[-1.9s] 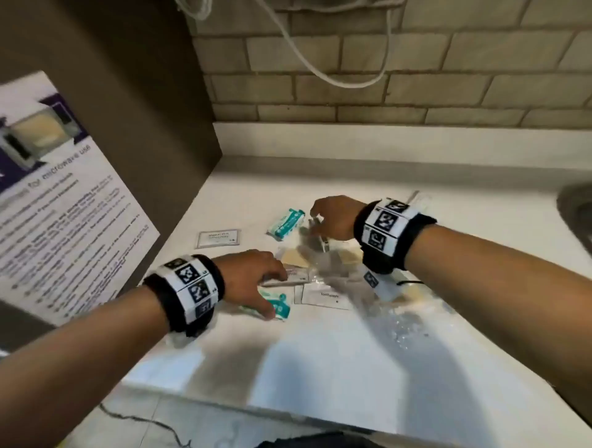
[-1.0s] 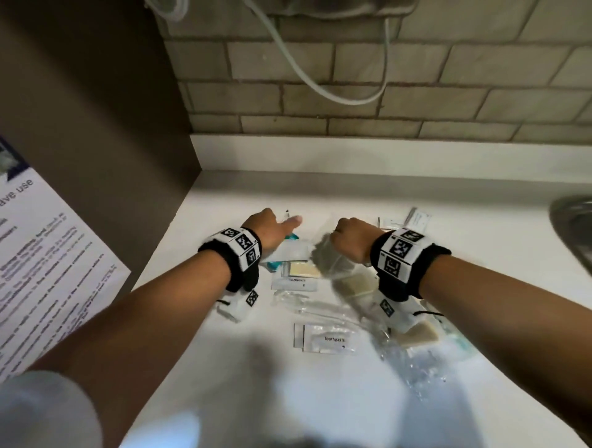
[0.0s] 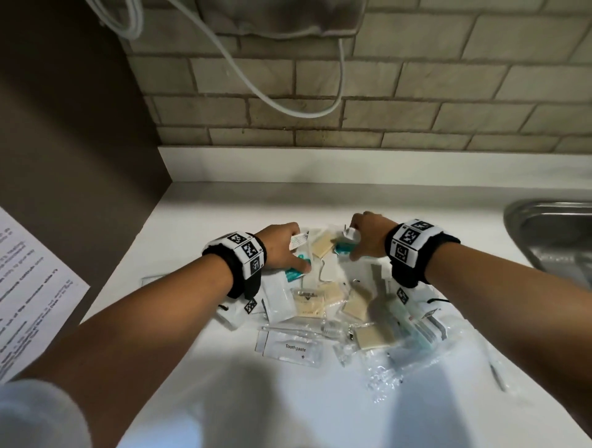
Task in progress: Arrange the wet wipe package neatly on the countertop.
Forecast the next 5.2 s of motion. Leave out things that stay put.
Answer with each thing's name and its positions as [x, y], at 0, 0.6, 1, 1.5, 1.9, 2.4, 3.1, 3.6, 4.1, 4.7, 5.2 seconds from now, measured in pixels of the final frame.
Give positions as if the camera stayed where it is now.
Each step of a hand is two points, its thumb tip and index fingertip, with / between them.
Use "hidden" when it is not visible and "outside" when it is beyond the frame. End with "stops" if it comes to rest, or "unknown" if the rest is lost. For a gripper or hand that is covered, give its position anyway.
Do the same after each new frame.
teal wet wipe pack: hidden [333, 219] [361, 227] [228, 258] [138, 224] [123, 224] [136, 239] [141, 239] [141, 274] [153, 295] [154, 305]
teal wet wipe pack: [296, 270] [340, 245] [368, 261] [239, 294] [149, 253] [135, 251] [145, 266] [153, 269] [173, 236] [158, 262] [157, 283]
teal wet wipe pack: [344, 246] [398, 244] [422, 310] [314, 276] [177, 229] [143, 232] [115, 247] stops
teal wet wipe pack: [410, 325] [410, 325] [408, 318] [305, 276] [193, 240] [185, 244] [174, 248] stops
teal wet wipe pack: [426, 321] [426, 321] [382, 295] [322, 258] [203, 222] [203, 229] [204, 239] stops
white shampoo and conditioner sachet: [153, 280] [153, 280] [153, 280] [153, 280] [153, 280] [153, 280] [188, 290] [216, 280] stops
left hand: [312, 269]/[300, 244] [355, 222]/[341, 208] [386, 234]/[373, 214] [257, 258]/[243, 241] [161, 222]/[147, 209] [142, 219]/[128, 212] [155, 234]/[142, 223] [167, 235]/[159, 227] [155, 257]/[143, 246] [138, 310]/[147, 280] [138, 315]/[144, 291]
right hand: [346, 256]/[354, 231] [395, 264]/[396, 228] [424, 344]/[415, 288] [315, 294]/[315, 247] [201, 250]/[205, 215] [165, 257]/[159, 209] [207, 294]/[206, 276] [151, 270]/[163, 236] [169, 223]/[178, 210] [166, 257]/[171, 245] [163, 279]/[168, 269]

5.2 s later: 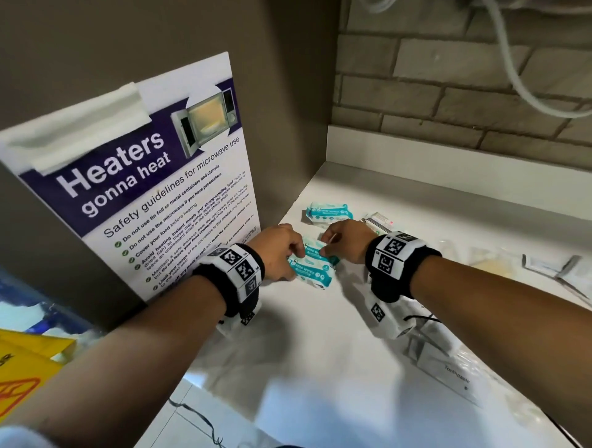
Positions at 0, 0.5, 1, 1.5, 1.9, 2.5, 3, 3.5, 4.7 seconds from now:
teal wet wipe pack: [310, 272] [314, 257] stops
teal wet wipe pack: [317, 252] [322, 236] stops
teal wet wipe pack: [328, 213] [335, 203] [334, 165] [332, 215] [332, 223] stops
teal wet wipe pack: [339, 225] [339, 225] [329, 213] [344, 201] [336, 209] [340, 207] [342, 203] [340, 194] [340, 194]
teal wet wipe pack: [379, 224] [379, 224] [379, 224] [379, 224] [379, 224] [379, 224] [369, 213] [338, 198] [337, 203]
left hand: [295, 276]/[303, 256] [319, 217]/[323, 197] [314, 185]/[319, 170] [312, 231]/[330, 214] [329, 222]/[332, 208] [330, 232]/[339, 215] [332, 232]/[337, 218] [331, 229]/[334, 219] [331, 239]/[336, 224]
right hand: [319, 250]/[323, 242] [352, 219]/[352, 211] [335, 231]/[342, 213] [351, 195]/[353, 201] [354, 213]/[342, 209] [347, 207]/[348, 207] [368, 224]/[360, 203] [347, 217]/[344, 204] [350, 213]/[345, 200]

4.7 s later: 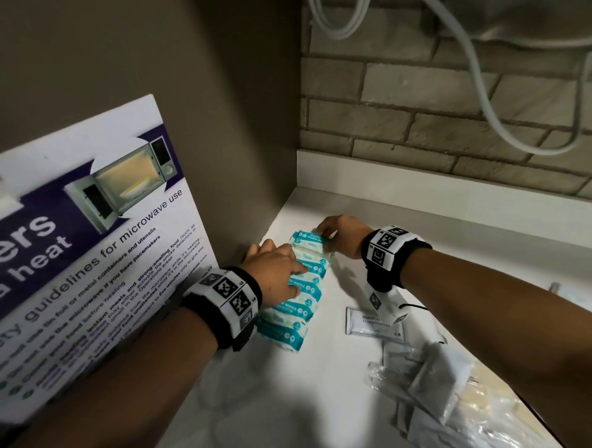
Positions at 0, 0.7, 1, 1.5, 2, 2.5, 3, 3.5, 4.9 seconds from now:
teal wet wipe pack: [281, 334] [281, 334] [281, 334] [281, 334] [281, 334] [281, 334] [274, 353] [274, 361] [273, 354]
teal wet wipe pack: [292, 310] [292, 310] [292, 310] [292, 310] [292, 310] [292, 310] [289, 324] [285, 325] [283, 304]
teal wet wipe pack: [303, 287] [304, 292] [302, 293] [305, 295] [305, 294] [305, 294] [292, 283] [290, 268] [287, 266]
left hand: [305, 284]/[310, 264] [302, 283]/[310, 269] [307, 284]/[312, 266] [312, 278]/[316, 258] [309, 277]/[312, 255] [310, 277]/[310, 253] [291, 311]/[286, 292] [294, 316]/[290, 287] [276, 346]/[281, 324]
right hand: [325, 247]/[319, 232] [323, 245]/[325, 231] [320, 238]/[313, 225] [322, 238]/[318, 231] [321, 235]/[319, 229] [322, 233]/[317, 227] [296, 291]/[284, 280] [299, 277]/[286, 267] [292, 294]/[285, 283]

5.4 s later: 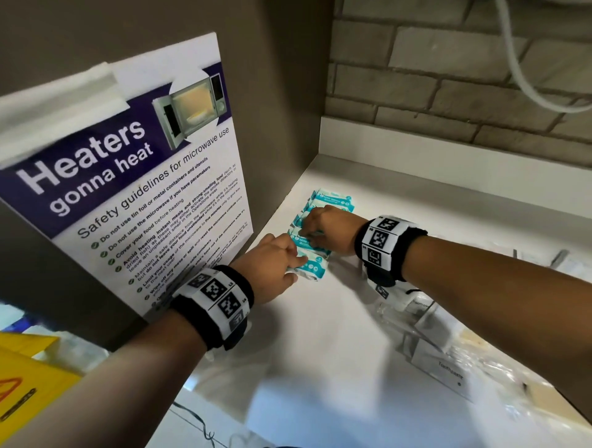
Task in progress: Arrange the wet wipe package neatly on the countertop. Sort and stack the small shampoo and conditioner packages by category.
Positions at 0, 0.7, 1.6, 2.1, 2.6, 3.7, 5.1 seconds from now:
teal wet wipe pack: [307, 266] [306, 265] [288, 253] stops
white shampoo and conditioner sachet: hidden hidden [396, 275] [393, 268] [425, 264] [463, 264] [554, 264]
white shampoo and conditioner sachet: [438, 327] [438, 327] [432, 320] [437, 280] [470, 273] hidden hidden
left hand: [299, 270]/[308, 254] [302, 265]/[308, 252] [398, 285]/[400, 258] [394, 290]/[388, 276] [437, 270]/[435, 250] [463, 258]/[487, 248] [556, 253]/outside
right hand: [308, 240]/[302, 238] [310, 238]/[302, 227] [451, 333]/[427, 312] [468, 286]/[457, 294] [497, 279]/[506, 275] [474, 294]/[493, 293] outside

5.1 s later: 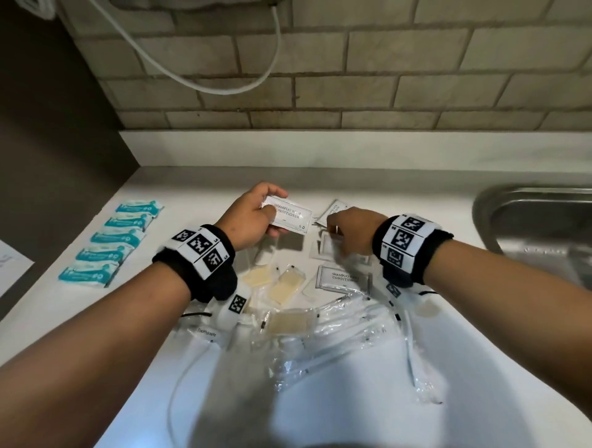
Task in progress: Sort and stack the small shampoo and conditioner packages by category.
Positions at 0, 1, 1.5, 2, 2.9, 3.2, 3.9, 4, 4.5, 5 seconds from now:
white shampoo and conditioner sachet: [288, 214] [289, 204] [289, 194] [291, 204] [170, 225] [144, 229] [152, 254] [160, 256] [155, 277] [161, 288]
white shampoo and conditioner sachet: [342, 280] [329, 238] [339, 221] [339, 222] [211, 240] hidden hidden hidden hidden hidden
white shampoo and conditioner sachet: [334, 212] [328, 220] [325, 223] [326, 225] hidden hidden hidden hidden hidden hidden
left hand: [270, 206]/[287, 196] [271, 198]/[287, 188] [269, 190]/[284, 179] [272, 198]/[289, 188] [154, 187]/[188, 216] [148, 222]/[144, 215] [151, 240]/[156, 222] [157, 243]/[160, 230] [149, 276]/[162, 254] [144, 301]/[153, 285]
right hand: [344, 250]/[334, 239] [343, 238]/[333, 232] [358, 239]/[350, 216] [355, 233]/[349, 212] [185, 249]/[182, 214] [152, 259]/[168, 204] [209, 305]/[208, 271] [219, 301]/[205, 285] [167, 295]/[173, 280] [158, 301]/[173, 284]

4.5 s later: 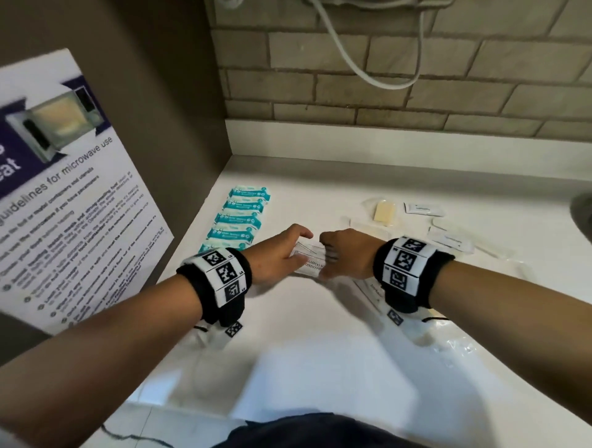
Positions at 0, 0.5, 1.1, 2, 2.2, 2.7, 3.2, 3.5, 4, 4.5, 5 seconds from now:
white shampoo and conditioner sachet: [309, 256] [306, 267] [301, 264] [290, 255] [291, 255] [291, 253] [291, 253] [293, 257] hidden hidden hidden
white toothpaste sachet: [424, 210] [424, 210] [424, 210] [424, 210] [424, 210] [424, 210] [424, 210] [424, 210] [429, 209] [430, 204] [400, 199]
white toothpaste sachet: [450, 240] [450, 240] [450, 240] [450, 240] [450, 240] [450, 240] [450, 240] [450, 240] [448, 239] [447, 238] [429, 228]
left hand: [306, 254]/[311, 235] [297, 278]/[296, 264] [291, 264]/[296, 264] [285, 247]/[286, 243] [285, 245]/[286, 242] [280, 268]/[289, 248] [280, 269]/[288, 253] [309, 250]/[314, 212] [423, 199]/[424, 193] [422, 206]/[425, 197] [409, 214]/[405, 187]
right hand: [321, 273]/[330, 259] [306, 279]/[312, 265] [306, 272]/[309, 262] [298, 258]/[305, 253] [298, 254]/[302, 254] [297, 272]/[302, 255] [299, 273]/[302, 253] [330, 250]/[334, 225] [452, 237]/[448, 243] [459, 247]/[454, 241] [441, 240]/[441, 229]

